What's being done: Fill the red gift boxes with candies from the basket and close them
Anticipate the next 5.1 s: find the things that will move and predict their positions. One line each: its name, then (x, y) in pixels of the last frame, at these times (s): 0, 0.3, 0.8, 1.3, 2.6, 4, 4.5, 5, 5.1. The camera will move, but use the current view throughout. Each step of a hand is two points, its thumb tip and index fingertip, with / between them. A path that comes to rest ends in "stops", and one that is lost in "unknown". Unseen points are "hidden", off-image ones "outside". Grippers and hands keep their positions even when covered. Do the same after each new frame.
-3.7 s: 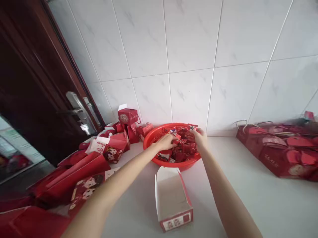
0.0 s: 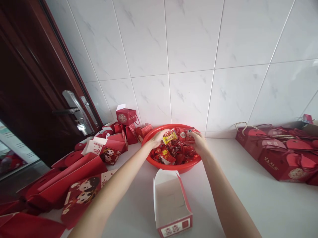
red candy packet with black character: (189, 133) (189, 133) (189, 134) (184, 134) (194, 126) (182, 138) (181, 138) (185, 135) (185, 135)
small red candy: hidden hidden hidden hidden hidden (166, 178) (168, 211) stops
red candy with round white label: hidden hidden hidden hidden (189, 133) (176, 153) (173, 152) (177, 150) (176, 150)
yellow wrapped candy: (169, 138) (170, 138) (168, 135) (162, 139) hidden hidden hidden hidden hidden
left hand: (172, 128)/(174, 136) (172, 134)/(175, 131) (175, 141)/(174, 133) (171, 145)/(168, 133) (170, 150)/(174, 149) (164, 178)/(170, 174) (167, 159)/(171, 161) (167, 174)/(172, 176) (167, 172)/(173, 171)
right hand: (187, 133)/(187, 133) (186, 133)/(186, 133) (186, 134)/(186, 133) (177, 142)/(177, 136) (185, 131)/(188, 128) (172, 153)/(173, 144) (169, 151)/(172, 144) (173, 146)/(178, 141) (173, 147)/(177, 142)

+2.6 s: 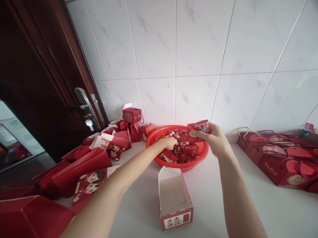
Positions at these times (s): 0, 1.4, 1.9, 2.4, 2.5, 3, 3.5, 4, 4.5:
red candy packet with black character: (199, 128) (188, 137) (187, 137) (191, 135) (191, 135) (185, 138) (188, 135) (189, 134) (184, 135)
small red candy: hidden (170, 175) (171, 204) (171, 204) (171, 204) hidden hidden hidden hidden
red candy with round white label: (193, 134) (181, 151) (179, 150) (182, 148) (182, 148) (175, 150) (177, 156) (172, 169) (172, 200)
left hand: (172, 149)/(177, 149) (169, 174)/(174, 171) (173, 156)/(176, 158) (171, 170)/(175, 173) (171, 168)/(177, 169) (178, 158)/(176, 163) (177, 165)/(173, 172) (171, 171)/(168, 181) (172, 175)/(172, 176)
right hand: (190, 131)/(192, 129) (179, 151)/(179, 142) (176, 149)/(178, 142) (180, 144)/(183, 140) (179, 145)/(183, 141) (172, 147)/(178, 145) (176, 141)/(183, 140) (177, 139)/(184, 139) (177, 136)/(182, 140)

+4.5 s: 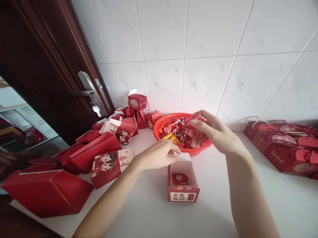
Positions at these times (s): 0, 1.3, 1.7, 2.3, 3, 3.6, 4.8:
red gift box with white label: (182, 181) (176, 185) (177, 189) (179, 194) (174, 187) (174, 184) (175, 187)
red candy packet with black character: (195, 119) (176, 183) (176, 183) (176, 183) (176, 183) (176, 183) hidden
left hand: (179, 158)/(179, 159) (164, 165)/(165, 171) (165, 166)/(175, 170) unknown
right hand: (189, 120)/(192, 124) (180, 171)/(174, 174) (186, 173)/(180, 173) (190, 176)/(186, 185) (179, 178)/(183, 183) (190, 166)/(189, 165) (185, 167)/(176, 165)

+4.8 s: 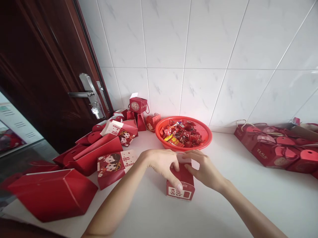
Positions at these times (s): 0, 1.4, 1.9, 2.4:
red gift box with white label: (181, 181) (186, 184) (192, 182) (195, 180)
left hand: (183, 192)/(176, 180) (177, 184)/(174, 179) (182, 186)/(175, 181) (187, 185)/(181, 181)
right hand: (188, 164)/(180, 162) (190, 170)/(184, 175) (192, 174)/(192, 173) (187, 191)/(188, 171)

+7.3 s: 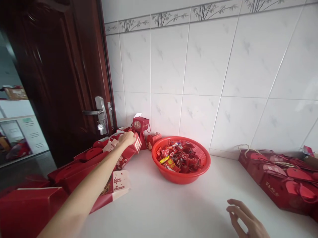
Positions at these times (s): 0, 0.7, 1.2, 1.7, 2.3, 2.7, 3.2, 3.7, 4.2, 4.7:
red gift box with cord handle: (129, 145) (171, 161) (187, 216) (184, 211) (178, 212) (176, 210) stops
left hand: (136, 138)/(134, 141) (163, 156)/(151, 163) (182, 211)/(179, 226) (175, 214)/(171, 223) (185, 182)/(182, 192) (179, 176)/(183, 176) (176, 168)/(178, 162) (177, 175)/(178, 168) (171, 176)/(179, 165) (170, 176)/(178, 168)
right hand: (231, 212)/(227, 213) (234, 210)/(231, 213) (214, 205)/(206, 202) (196, 196)/(192, 200) (191, 181)/(187, 186) (192, 146)/(191, 147) (192, 151)/(191, 151) stops

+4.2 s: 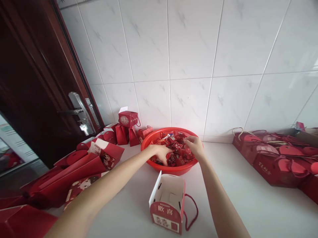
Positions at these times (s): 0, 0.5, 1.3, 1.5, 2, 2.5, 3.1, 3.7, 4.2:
left hand: (164, 169)/(172, 156) (162, 169)/(172, 159) (172, 147)/(172, 132) (168, 151)/(171, 139) (174, 159)/(174, 146) (177, 145)/(176, 144) (179, 141)/(176, 147) (179, 141)/(176, 145) (179, 145)/(177, 145)

